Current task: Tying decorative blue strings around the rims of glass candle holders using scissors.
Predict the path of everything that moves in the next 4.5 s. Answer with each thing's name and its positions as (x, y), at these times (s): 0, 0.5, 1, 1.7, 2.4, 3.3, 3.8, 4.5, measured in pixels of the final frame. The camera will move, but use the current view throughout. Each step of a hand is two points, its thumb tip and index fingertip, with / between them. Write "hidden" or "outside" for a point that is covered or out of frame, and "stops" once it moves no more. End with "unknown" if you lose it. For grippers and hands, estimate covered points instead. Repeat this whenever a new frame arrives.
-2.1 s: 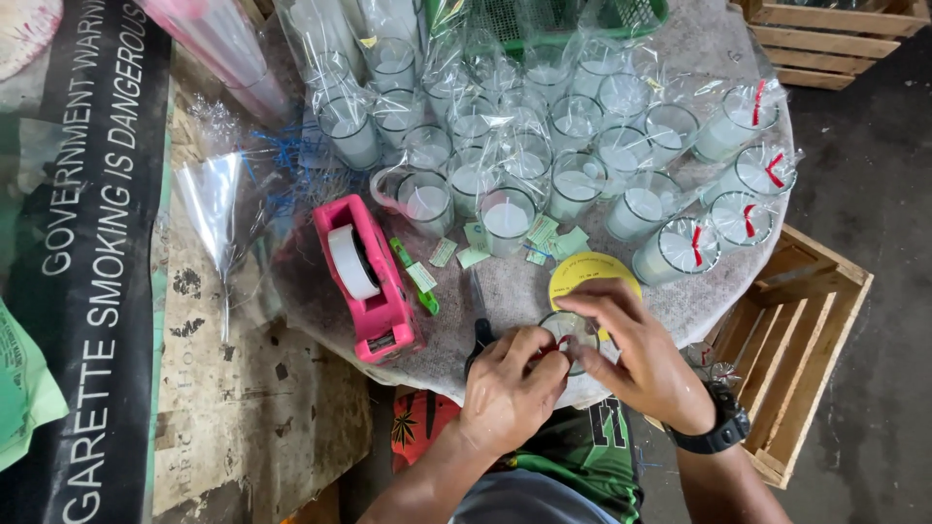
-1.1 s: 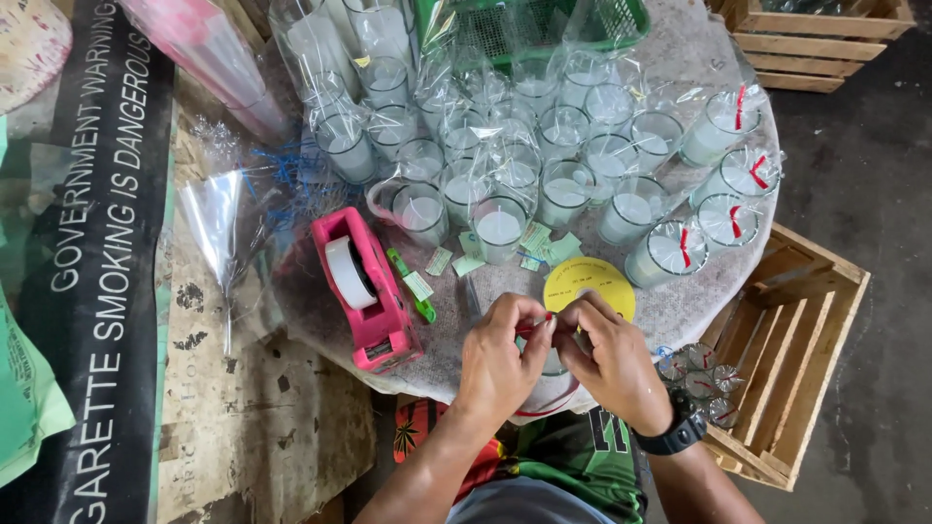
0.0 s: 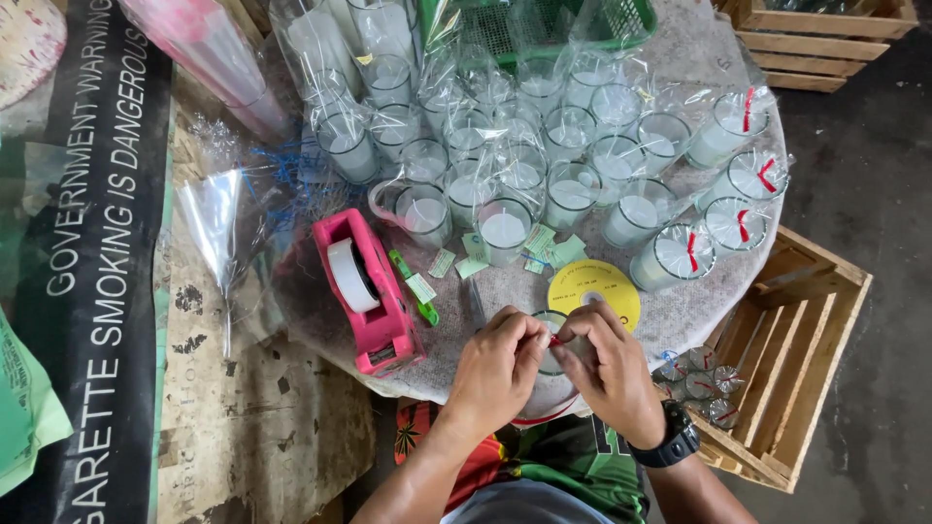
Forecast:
wrapped glass candle with red ribbon: (550, 344) (546, 343) (545, 340) (548, 342) (544, 351) (542, 318) stops
black-handled scissors: (476, 316) (476, 316) (476, 316) (476, 316) (476, 316) (478, 398) (518, 419) (557, 399)
left hand: (544, 335)/(538, 342) (527, 372)/(514, 379) (527, 375)/(516, 379) (539, 382)/(525, 386) (573, 416)/(549, 426) (474, 425)/(470, 377) (497, 476)/(526, 417) (550, 451)/(556, 405)
right hand: (558, 346)/(567, 345) (575, 337)/(569, 342) (559, 348)/(557, 326) (552, 350)/(562, 342) (555, 330)/(558, 335) (546, 376)/(573, 336) (542, 358)/(557, 334) (580, 348)/(583, 351)

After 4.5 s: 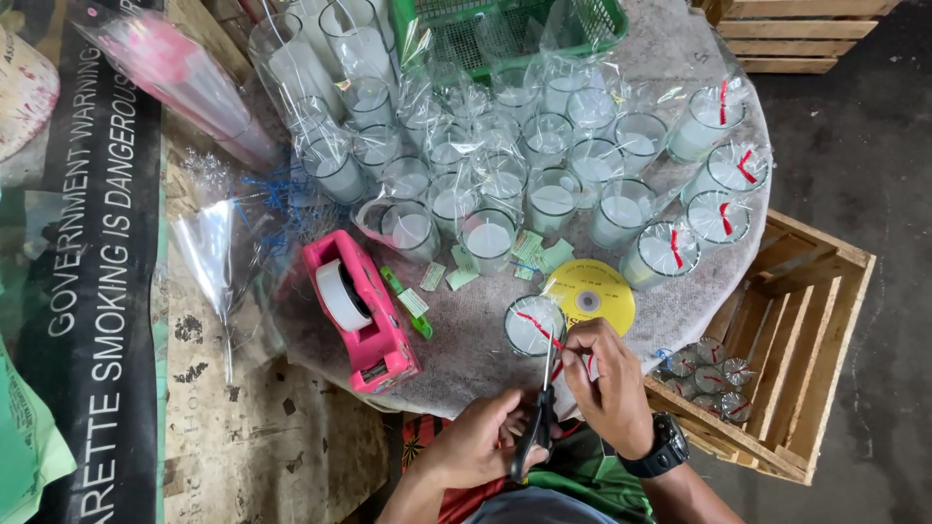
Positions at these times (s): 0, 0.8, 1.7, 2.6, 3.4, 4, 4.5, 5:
wrapped glass candle with red ribbon: (534, 325) (535, 329) (540, 334) (726, 153) (674, 177) stops
clear-wrapped glass candle: (636, 140) (636, 140) (636, 140) (636, 140) (636, 140) (714, 52) (604, 339) (541, 352)
black-handled scissors: (542, 408) (435, 357) (465, 327) (495, 386) (478, 359) (484, 340) (485, 356) (485, 356)
left hand: (547, 459)/(550, 413) (414, 392)/(428, 333) (444, 364)/(443, 311) (503, 418)/(485, 370) (472, 400)/(460, 364) (474, 376)/(467, 351) (248, 276)/(251, 268) (269, 170)/(271, 171)
right hand: (570, 353)/(573, 356) (555, 306)/(545, 303) (563, 365)/(558, 297) (709, 172)/(751, 107) (665, 124)/(730, 64) (791, 3)/outside (635, 312)/(637, 295) (565, 340)/(565, 345)

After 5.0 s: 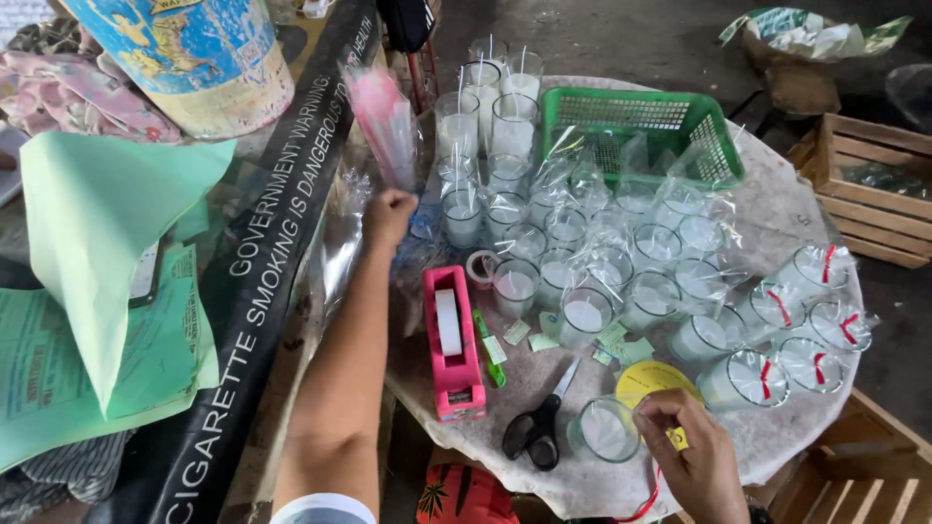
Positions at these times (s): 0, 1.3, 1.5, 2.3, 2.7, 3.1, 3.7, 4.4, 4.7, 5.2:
thin blue string: (408, 223) (596, 430) (583, 413) (509, 364) (517, 373) (552, 407) (571, 458) (604, 454) (599, 442) (612, 452)
left hand: (415, 199)/(413, 201) (639, 483)/(636, 382) (587, 422)/(591, 423) (535, 388)/(549, 361) (534, 361)/(561, 363) (581, 417)/(597, 378) (602, 451)/(604, 400) (602, 419)/(592, 425) (603, 421)/(597, 424) (593, 420)/(588, 422)
right hand: (645, 419)/(643, 423) (595, 433)/(633, 435) (670, 408)/(684, 405) (640, 465)/(663, 388) (649, 440)/(659, 441) (599, 479)/(648, 391) (616, 439)/(620, 400) (652, 435)/(641, 395) (658, 423)/(620, 396) (630, 432)/(619, 407)

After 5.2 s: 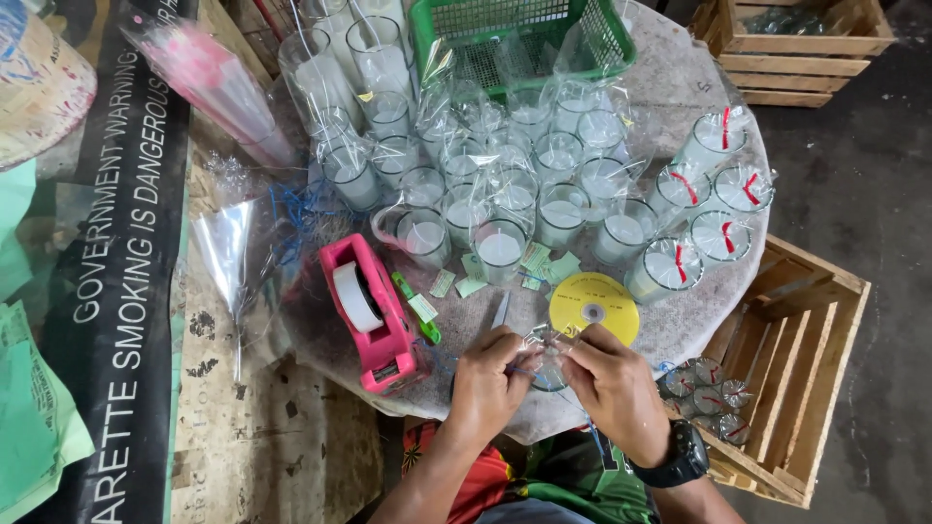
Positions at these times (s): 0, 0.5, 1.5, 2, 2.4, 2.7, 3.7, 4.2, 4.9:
clear-wrapped glass candle: (546, 362) (550, 365) (544, 364) (541, 366) (543, 411) (552, 387) (557, 374) (517, 374) (565, 294)
thin blue string: (550, 381) (567, 413) (548, 371) (513, 364) (519, 315) (529, 359) (552, 348) (574, 376) (600, 320)
left hand: (527, 356)/(521, 360) (533, 358)/(532, 353) (529, 348)/(522, 343) (528, 356)/(532, 351) (497, 326)/(482, 326) (520, 348)/(509, 366) (537, 336)/(526, 339) (579, 408)/(583, 391) (571, 368)/(575, 358)
right hand: (563, 357)/(547, 336) (558, 371)/(556, 352) (550, 360)/(549, 342) (546, 352)/(540, 346) (544, 403)/(554, 400) (556, 373)/(552, 369) (575, 362)/(566, 360) (588, 344)/(572, 365) (640, 292)/(623, 313)

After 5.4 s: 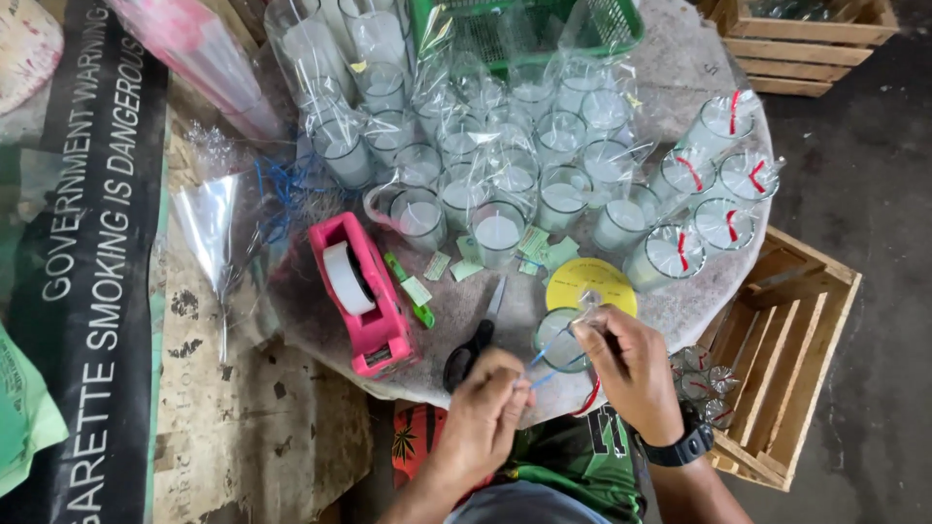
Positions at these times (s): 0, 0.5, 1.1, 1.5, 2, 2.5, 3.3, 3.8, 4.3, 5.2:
clear-wrapped glass candle: (565, 339) (547, 349) (546, 340) (547, 335) (549, 340) (551, 343) (559, 343) (563, 344) (557, 343) (552, 340)
thin blue string: (546, 354) (539, 360) (542, 358) (547, 353) (524, 341) (540, 313) (522, 314) (568, 331) (568, 332) (569, 358)
left hand: (523, 386)/(517, 397) (504, 365)/(505, 399) (531, 407)/(520, 423) (541, 388)/(535, 398) (532, 361)/(559, 330) (550, 332)/(542, 325) (556, 314)/(549, 306) (558, 325)/(550, 331) (557, 320)/(548, 328) (535, 293)/(516, 301)
right hand: (581, 329)/(579, 340) (554, 329)/(560, 331) (562, 324)/(546, 330) (559, 325)/(549, 296) (559, 333)/(557, 331) (558, 333)/(552, 328) (573, 324)/(565, 322) (579, 323)/(570, 317) (571, 343)/(570, 334) (629, 394)/(623, 422)

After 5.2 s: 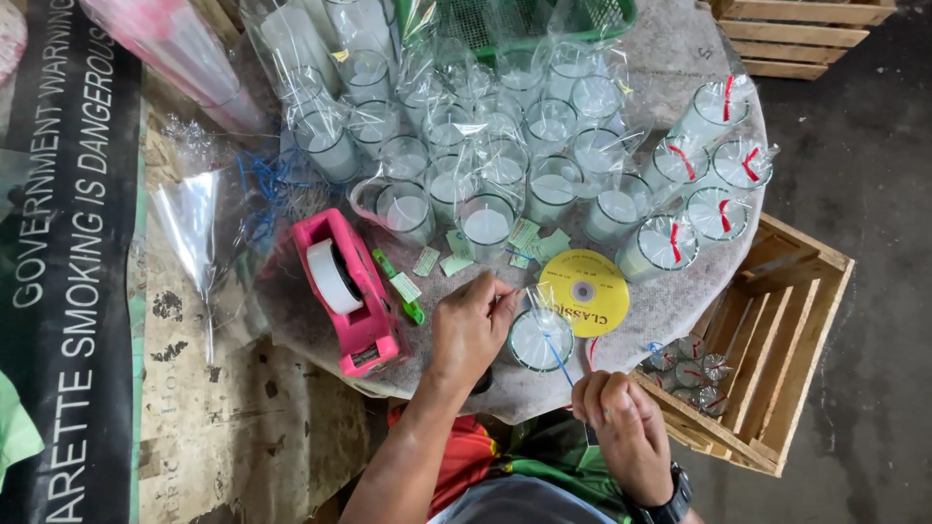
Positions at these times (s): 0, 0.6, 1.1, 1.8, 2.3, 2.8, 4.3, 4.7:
clear-wrapped glass candle: (540, 339) (540, 339) (540, 339) (551, 351) stops
thin blue string: (558, 358) (560, 350) (552, 353) (580, 336) (569, 357) (555, 331) (572, 323) (576, 299)
left hand: (523, 292)/(503, 301) (516, 312)/(510, 309) (530, 304)/(522, 306) (550, 352)/(548, 350) (549, 359)/(553, 341) (548, 335)/(533, 312) (556, 351)/(543, 348) (552, 334)/(556, 330)
right hand: (618, 394)/(613, 422) (611, 351)/(604, 334) (558, 371)/(551, 365) (562, 347)/(547, 344) (541, 350)/(552, 349) (556, 355)/(549, 349) (570, 335)/(562, 344) (555, 351)/(552, 352)

